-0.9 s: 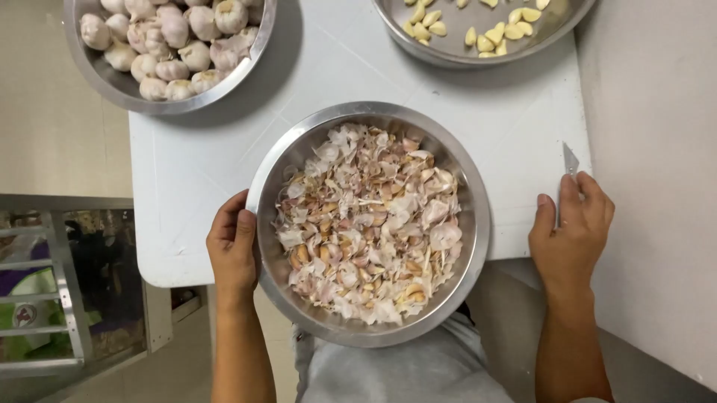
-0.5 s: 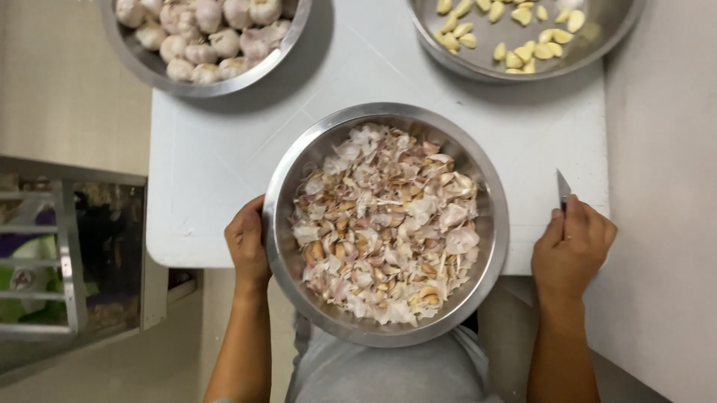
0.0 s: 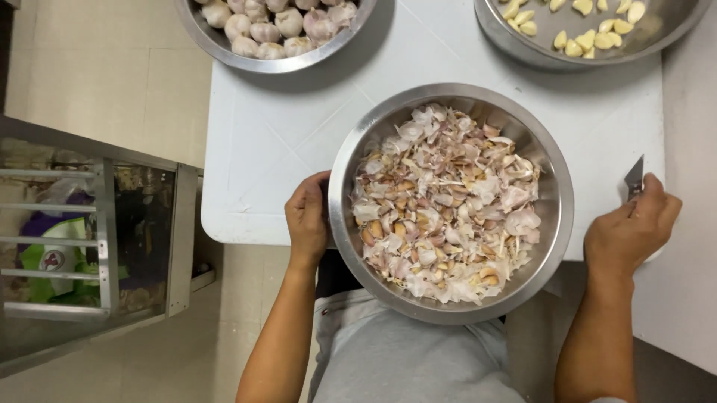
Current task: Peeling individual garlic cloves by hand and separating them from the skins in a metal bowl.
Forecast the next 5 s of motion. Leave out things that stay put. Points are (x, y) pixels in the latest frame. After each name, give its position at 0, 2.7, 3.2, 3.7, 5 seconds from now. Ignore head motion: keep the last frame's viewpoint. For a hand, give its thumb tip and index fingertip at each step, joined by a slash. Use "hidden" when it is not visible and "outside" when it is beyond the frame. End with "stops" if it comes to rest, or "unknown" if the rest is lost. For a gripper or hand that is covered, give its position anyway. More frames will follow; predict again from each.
steel bowl of garlic skins: (450, 204) (496, 160) stops
small paring knife: (633, 194) (662, 189) (663, 183) (660, 190) (653, 181)
right hand: (640, 206)/(648, 175) (613, 179)/(623, 160) (613, 173)/(627, 155) (612, 176)/(621, 157) (609, 176)/(618, 147)

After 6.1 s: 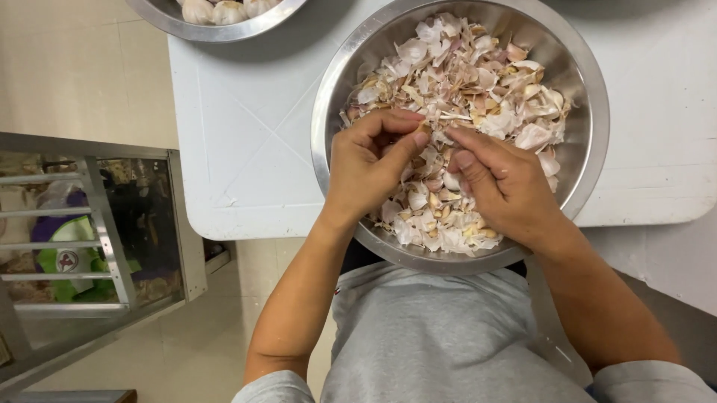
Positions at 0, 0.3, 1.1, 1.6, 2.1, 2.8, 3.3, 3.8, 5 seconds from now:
small paring knife: (466, 158) (456, 157) (451, 158) (450, 158) (457, 163) (479, 189) (474, 191) (504, 193) (464, 191)
garlic clove: (422, 128) (431, 136) (430, 143) (433, 145) (438, 147) (442, 148) (437, 147) (424, 140) (437, 146)
left hand: (424, 136)/(419, 123) (432, 148)/(427, 135) (437, 154)/(432, 134) (441, 156)/(434, 138) (446, 157)/(438, 140) (447, 160)/(438, 142) (436, 161)/(434, 134) (423, 146)/(419, 128) (441, 160)/(435, 141)
right hand: (457, 158)/(442, 134) (459, 155)/(437, 130) (451, 159)/(437, 134) (455, 159)/(439, 134) (457, 162)/(439, 136) (463, 157)/(445, 132) (464, 157)/(452, 131) (485, 151)/(486, 102) (451, 169)/(440, 132)

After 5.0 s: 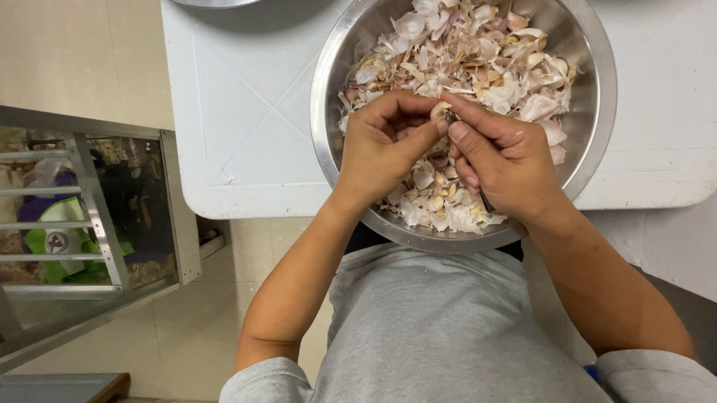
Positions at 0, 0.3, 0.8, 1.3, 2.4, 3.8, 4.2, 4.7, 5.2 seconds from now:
small paring knife: (467, 157) (469, 161) (474, 163) (480, 167) (487, 163) (488, 154) (498, 151) (478, 159) (474, 159)
garlic clove: (440, 110) (441, 113) (445, 112) (451, 113) (464, 125) (444, 111) (431, 101) (441, 111) (434, 103)
left hand: (444, 124)/(438, 104) (441, 127)/(437, 110) (442, 126)/(437, 120) (443, 122)/(442, 123) (462, 137)/(462, 126) (447, 125)/(443, 98) (430, 113)/(428, 89) (445, 125)/(438, 103) (432, 117)/(426, 99)
right hand: (454, 135)/(443, 96) (455, 132)/(442, 100) (459, 126)/(448, 110) (466, 125)/(449, 104) (479, 114)/(462, 99) (482, 122)/(469, 88) (481, 123)/(474, 81) (465, 125)/(452, 96) (463, 136)/(457, 94)

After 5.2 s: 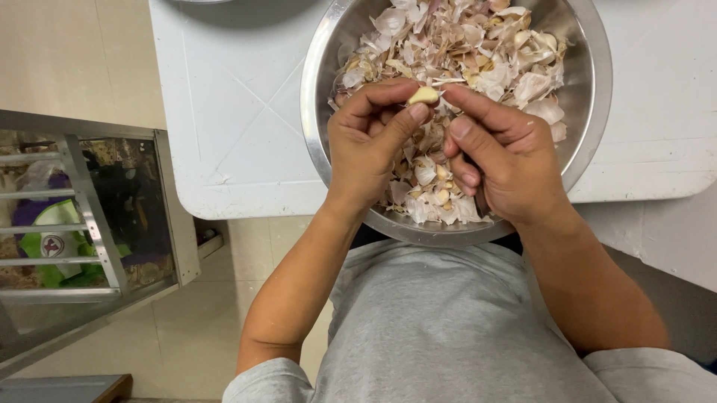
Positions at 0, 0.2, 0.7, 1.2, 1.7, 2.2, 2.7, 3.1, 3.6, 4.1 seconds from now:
small paring knife: (466, 153) (463, 153) (471, 154) (471, 156) (498, 140) (467, 151) (467, 161) (487, 158) (467, 163) (472, 164)
garlic clove: (423, 96) (431, 102) (434, 106) (434, 112) (440, 132) (436, 115) (436, 115) (437, 118) (436, 115) (441, 119)
left hand: (423, 111)/(415, 91) (431, 117)/(421, 104) (434, 121)/(426, 106) (434, 125)/(412, 83) (442, 141)/(428, 102) (441, 128)/(419, 99) (441, 126)/(434, 108) (437, 129)/(436, 106) (439, 131)/(422, 78) (447, 136)/(404, 69)
right hand: (455, 130)/(448, 86) (452, 126)/(443, 87) (459, 125)/(446, 94) (461, 127)/(448, 101) (490, 104)/(484, 72) (462, 143)/(452, 103) (459, 137)/(449, 103) (474, 132)/(469, 84) (456, 138)/(448, 107) (462, 137)/(450, 105)

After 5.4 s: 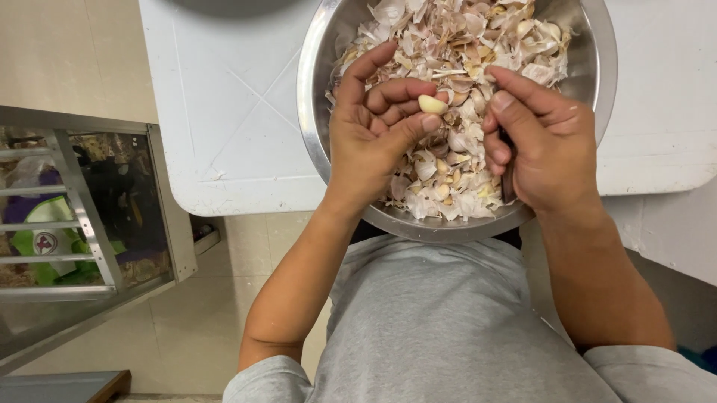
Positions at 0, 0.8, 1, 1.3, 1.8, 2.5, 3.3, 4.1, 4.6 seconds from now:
small paring knife: (504, 141) (490, 147) (473, 155) (485, 162) (483, 164) (533, 177) (545, 165) (485, 155) (479, 154)
garlic clove: (431, 104) (435, 106) (438, 110) (442, 110) (449, 119) outside hidden hidden hidden
left hand: (437, 124)/(397, 53) (436, 120)/(431, 94) (439, 121)/(432, 99) (438, 119)/(437, 97) (439, 124)/(443, 103) (469, 6)/(464, 17) (421, 92)/(426, 112) (447, 108)/(462, 90) (453, 119)/(458, 99)
right hand: (490, 106)/(490, 65) (477, 123)/(473, 81) (462, 137)/(453, 96) (473, 144)/(461, 94) (470, 142)/(457, 102) (523, 144)/(509, 115) (535, 130)/(524, 102) (476, 129)/(472, 85) (467, 134)/(460, 96)

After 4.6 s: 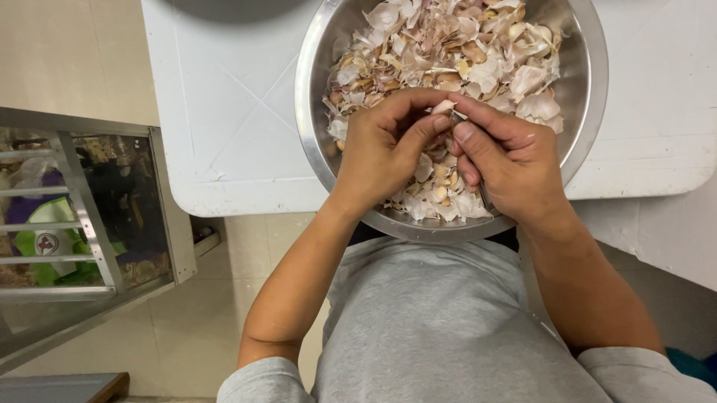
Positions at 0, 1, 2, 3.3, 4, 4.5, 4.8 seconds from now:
small paring knife: (472, 153) (485, 125) (467, 132) (469, 150) (462, 145) (460, 143) (465, 147)
garlic clove: (443, 107) (428, 108) (443, 115) (449, 124) (432, 112) (436, 119) (443, 120)
left hand: (445, 118)/(450, 98) (426, 119)/(435, 94) (443, 124)/(448, 104) (444, 137)/(446, 99) (420, 108)/(434, 97) (424, 112)/(437, 104) (445, 139)/(440, 97)
right hand: (460, 133)/(454, 96) (488, 119)/(484, 92) (463, 135)/(453, 97) (464, 134)/(455, 107) (454, 136)/(447, 99) (455, 135)/(447, 107) (460, 133)/(451, 105)

